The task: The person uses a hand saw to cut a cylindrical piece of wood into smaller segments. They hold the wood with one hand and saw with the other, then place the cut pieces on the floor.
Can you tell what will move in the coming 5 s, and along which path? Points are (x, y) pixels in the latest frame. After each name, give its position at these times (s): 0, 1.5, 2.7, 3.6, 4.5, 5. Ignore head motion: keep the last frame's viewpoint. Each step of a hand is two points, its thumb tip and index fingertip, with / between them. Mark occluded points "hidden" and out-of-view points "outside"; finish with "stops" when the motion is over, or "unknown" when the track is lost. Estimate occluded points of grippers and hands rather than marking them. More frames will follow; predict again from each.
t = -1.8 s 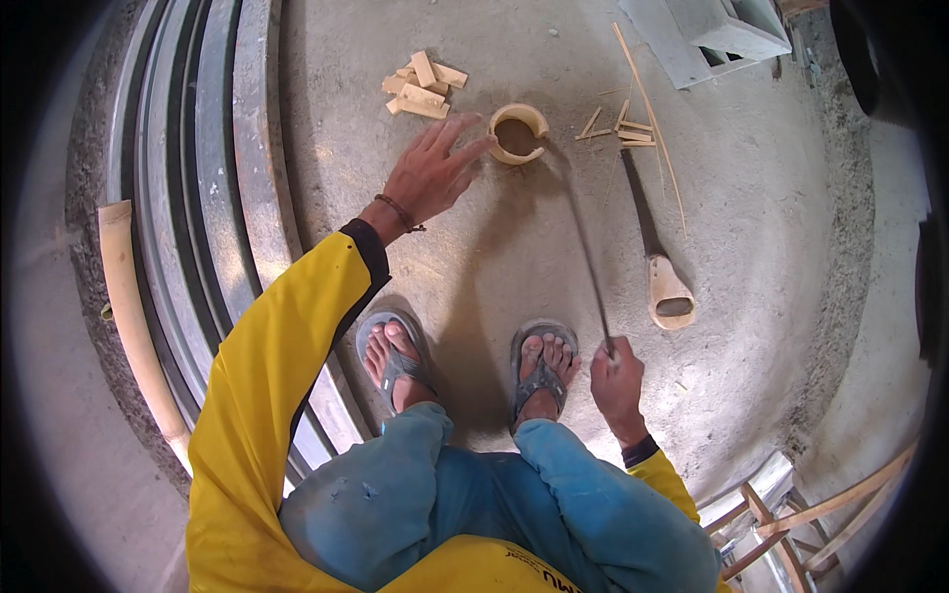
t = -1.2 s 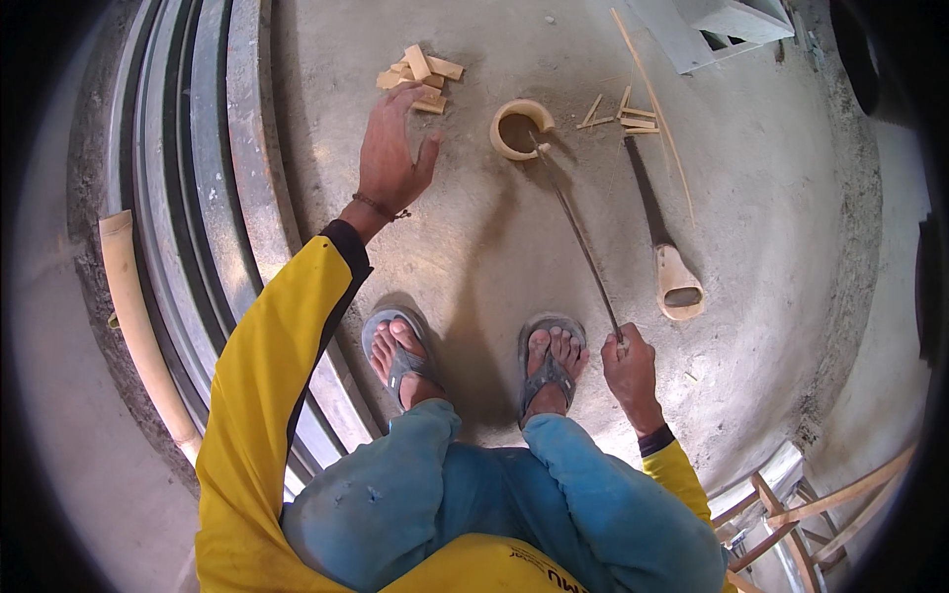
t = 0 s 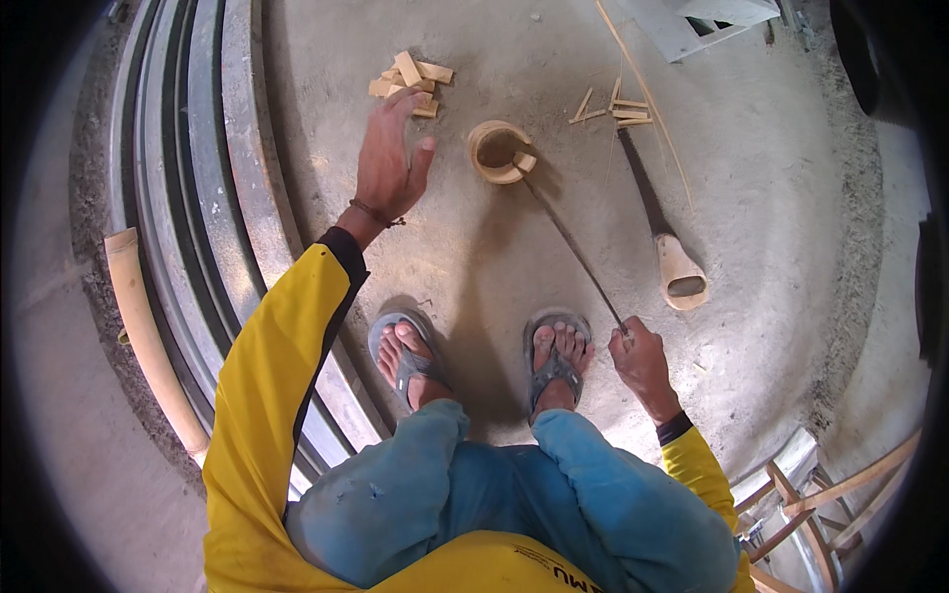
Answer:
long machete: (581, 261) (558, 238) (594, 263) (618, 246) (590, 271) (588, 274)
hollow bamboo section: (500, 151) (453, 165) (498, 167) (521, 161) (526, 168) (527, 168)
left hand: (439, 139)/(420, 92) (462, 200)/(441, 137) (482, 208)/(497, 137) (512, 196)/(515, 128) (515, 202)/(513, 140) (516, 201)/(510, 143)
right hand: (615, 331)/(623, 333) (585, 312)/(589, 325) (623, 344)/(628, 346) (628, 332)/(631, 341) (618, 358)/(622, 359) (616, 358)/(621, 359)

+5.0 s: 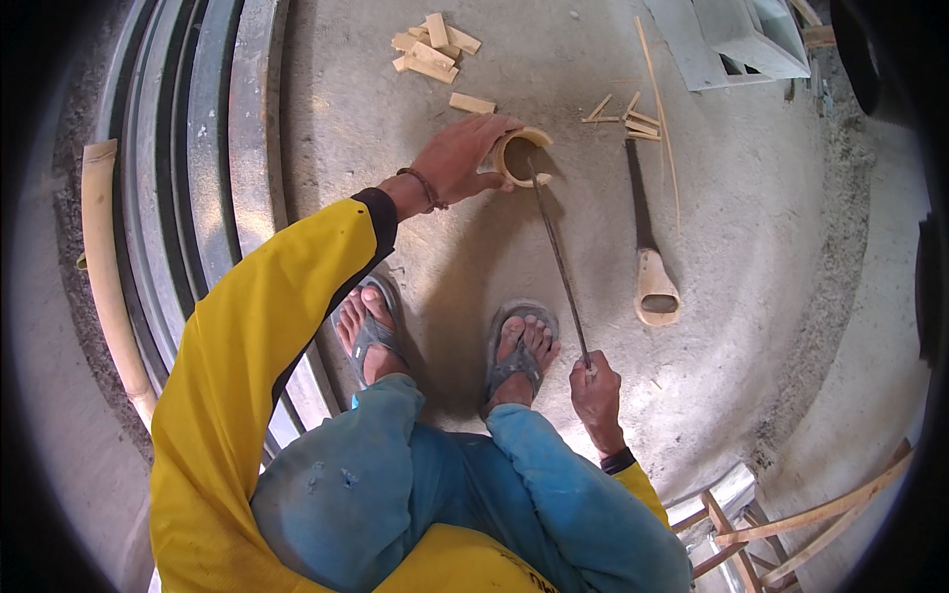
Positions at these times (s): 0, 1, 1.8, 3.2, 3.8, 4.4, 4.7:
long machete: (564, 273) (575, 274) (575, 276) (577, 278) (576, 275) (575, 272) (585, 260)
hollow bamboo section: (523, 157) (533, 152) (531, 155) (519, 156) (520, 152) (500, 167) (500, 156)
left hand: (510, 185)/(518, 127) (522, 185)/(535, 120) (516, 180)/(529, 121) (503, 182)/(512, 121) (506, 183)/(503, 113) (508, 202)/(503, 131) (511, 174)/(497, 127)
right hand: (577, 361)/(582, 363) (585, 361)/(589, 364) (592, 356)/(594, 360) (588, 361)/(592, 362) (589, 358)/(592, 361) (588, 353)/(591, 356) (591, 345)/(594, 349)

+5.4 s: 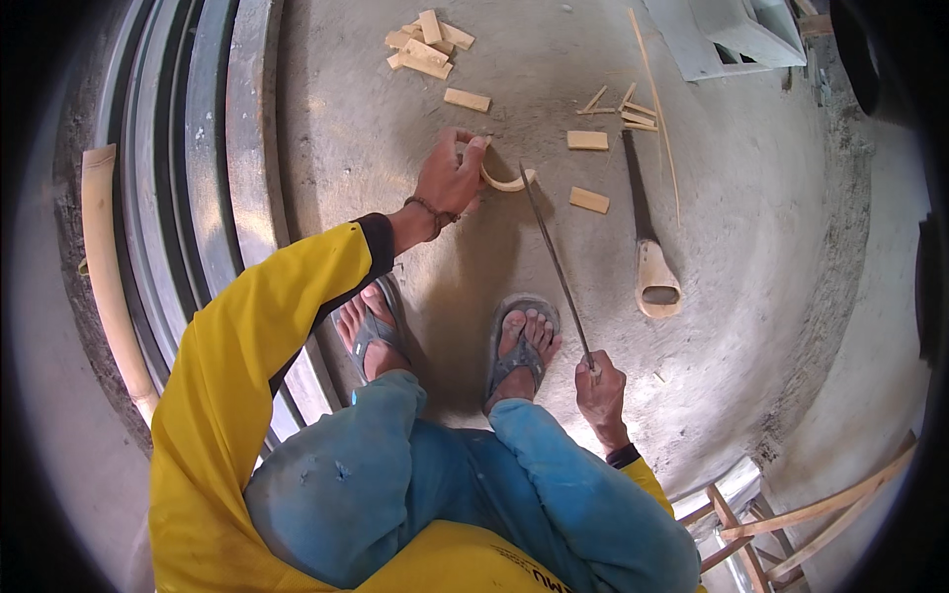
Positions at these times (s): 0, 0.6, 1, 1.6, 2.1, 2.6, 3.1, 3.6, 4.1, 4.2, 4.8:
long machete: (559, 270) (590, 268) (567, 271) (563, 256) (576, 269) (594, 254) (572, 264) (570, 270) (568, 265) stops
hollow bamboo section: (500, 175) (504, 172) (503, 175) (508, 167) (512, 170) (510, 164) (510, 164) (507, 165) (508, 164) (507, 161) (442, 339)
left hand: (483, 140)/(474, 143) (488, 135)/(482, 145) (489, 139)/(481, 146) (494, 139)/(480, 135) (496, 146)/(483, 133) (486, 95)/(480, 52) (481, 117)/(473, 103) (492, 151)/(479, 155) (493, 148)/(484, 154) (484, 137)/(479, 148) (471, 152)/(458, 150)
right hand: (579, 363)/(584, 362) (594, 362)/(596, 363) (588, 352)/(591, 357) (580, 341)/(582, 345) (589, 369)/(587, 378) (593, 351)/(592, 362) (591, 358)/(593, 360) (591, 357)/(594, 358) (586, 352)/(590, 353) stops

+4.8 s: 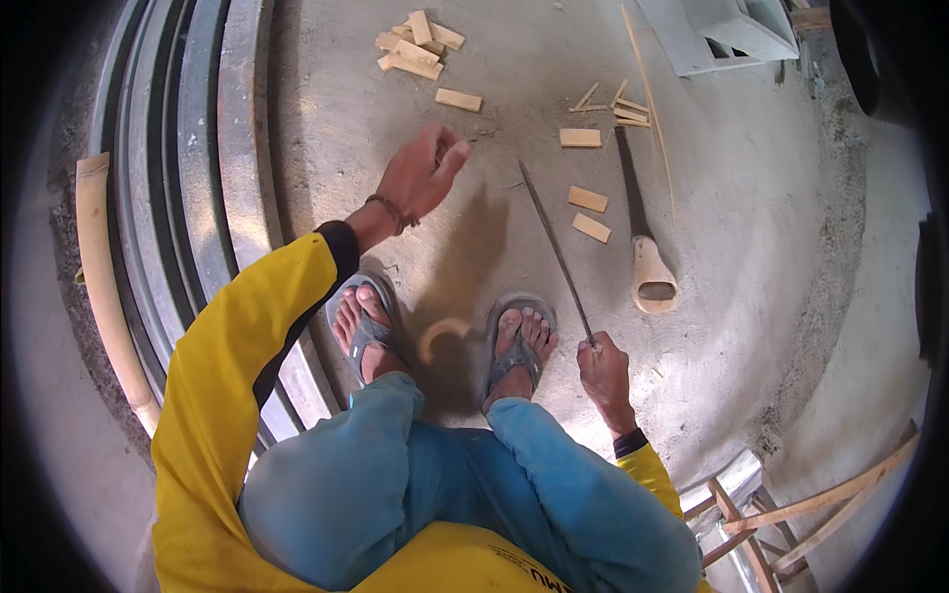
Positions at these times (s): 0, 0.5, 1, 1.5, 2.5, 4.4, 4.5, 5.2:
long machete: (562, 261) (615, 250) (621, 253) (633, 247) (560, 240) (576, 236) (580, 236) (626, 242)
flat bamboo slat: (587, 199) (587, 199) (587, 199) (587, 199) (518, 142) (416, 64) stops
left hand: (463, 153)/(450, 151) (445, 318)/(458, 286) (434, 332)/(451, 315) (555, 198)/(562, 177) (518, 147)/(516, 134) (438, 71)/(427, 52) (435, 58)/(424, 37) (564, 148)/(566, 133)
right hand: (582, 345)/(589, 346) (593, 342)/(596, 347) (595, 337)/(594, 342) (599, 331)/(597, 338) (566, 329)/(574, 331) (575, 328)/(579, 333) (576, 331)/(579, 336) (595, 325)/(592, 333)

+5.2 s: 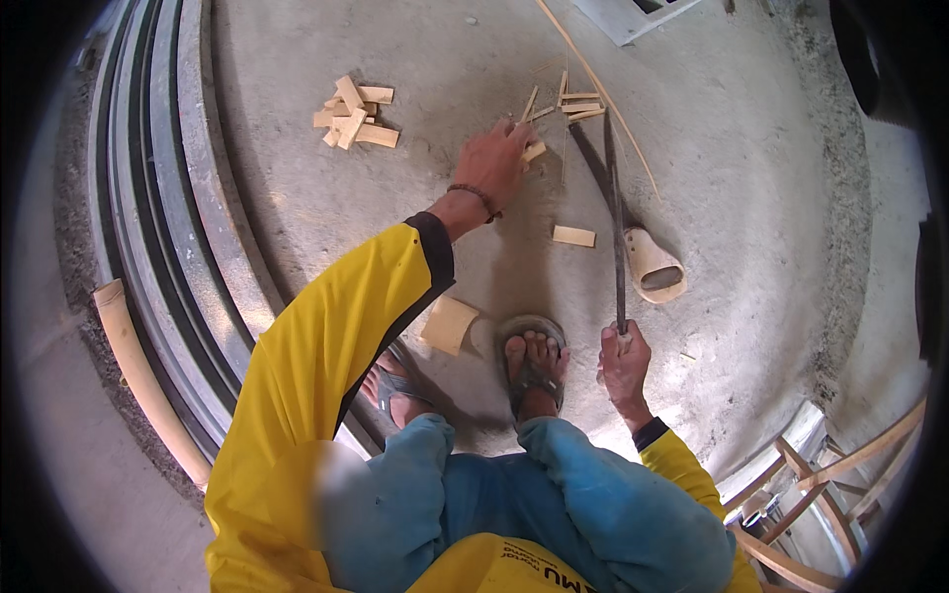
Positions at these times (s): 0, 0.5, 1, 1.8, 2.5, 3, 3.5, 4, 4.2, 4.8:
long machete: (618, 234) (546, 240) (528, 204) (512, 182) (507, 181) (504, 177) (514, 165) (508, 190) (508, 189) (606, 180)
flat bamboo slat: (532, 151) (483, 167) (482, 169) (478, 163) (474, 161) (474, 155) (480, 140) (474, 169) (431, 142) (378, 135)
left hand: (526, 161)/(523, 145) (481, 168)/(475, 159) (486, 171)/(472, 165) (482, 171)/(465, 165) (465, 177)/(451, 153) (449, 189)/(421, 158) (455, 192)/(426, 158) (477, 177)/(463, 157) (434, 150)/(418, 140) (481, 201)/(502, 181)
right hand: (605, 327)/(607, 334) (575, 334)/(584, 332) (556, 295)/(567, 295) (546, 275)/(557, 275) (538, 270)/(549, 260) (538, 263)/(551, 259) (539, 263)/(553, 258) (533, 268)/(549, 263) (535, 267)/(551, 264) (592, 282)/(591, 292)

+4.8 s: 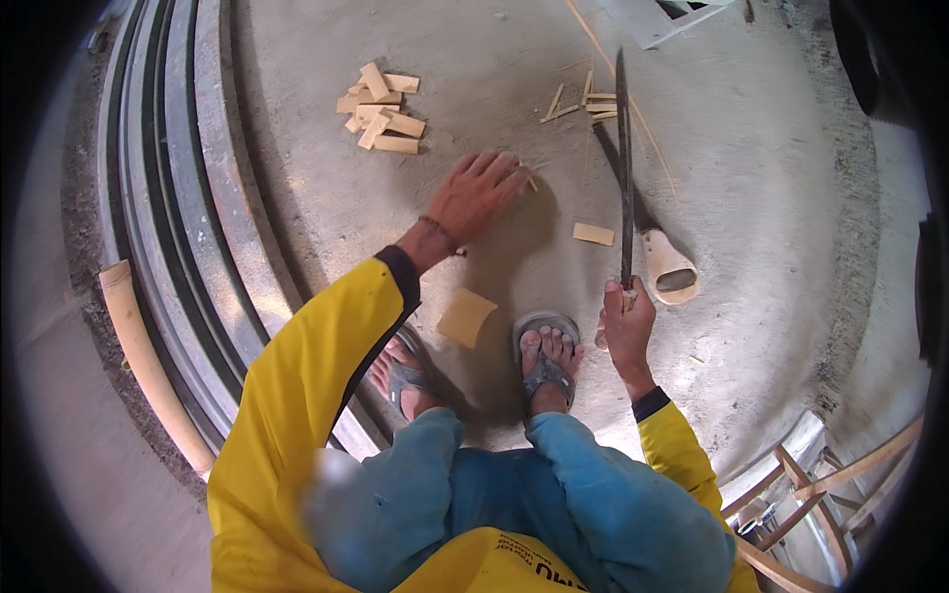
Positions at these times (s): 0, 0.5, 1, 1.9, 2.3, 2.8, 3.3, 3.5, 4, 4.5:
long machete: (626, 181) (665, 193) (663, 186) (599, 180) (598, 178) (606, 182) (609, 192) stops
left hand: (502, 196)/(523, 177) (595, 154)/(603, 141) (575, 237)/(574, 231) (385, 184)/(346, 228) (378, 198)/(336, 253) (411, 215)/(396, 219) (484, 342)/(494, 356) (484, 582)/(468, 575) outside (477, 341)/(474, 322)
right hand: (608, 281)/(607, 291) (637, 289)/(633, 296) (634, 288)/(633, 295) (593, 283)/(595, 289) (595, 283)/(599, 291) (598, 285)/(600, 293) stops

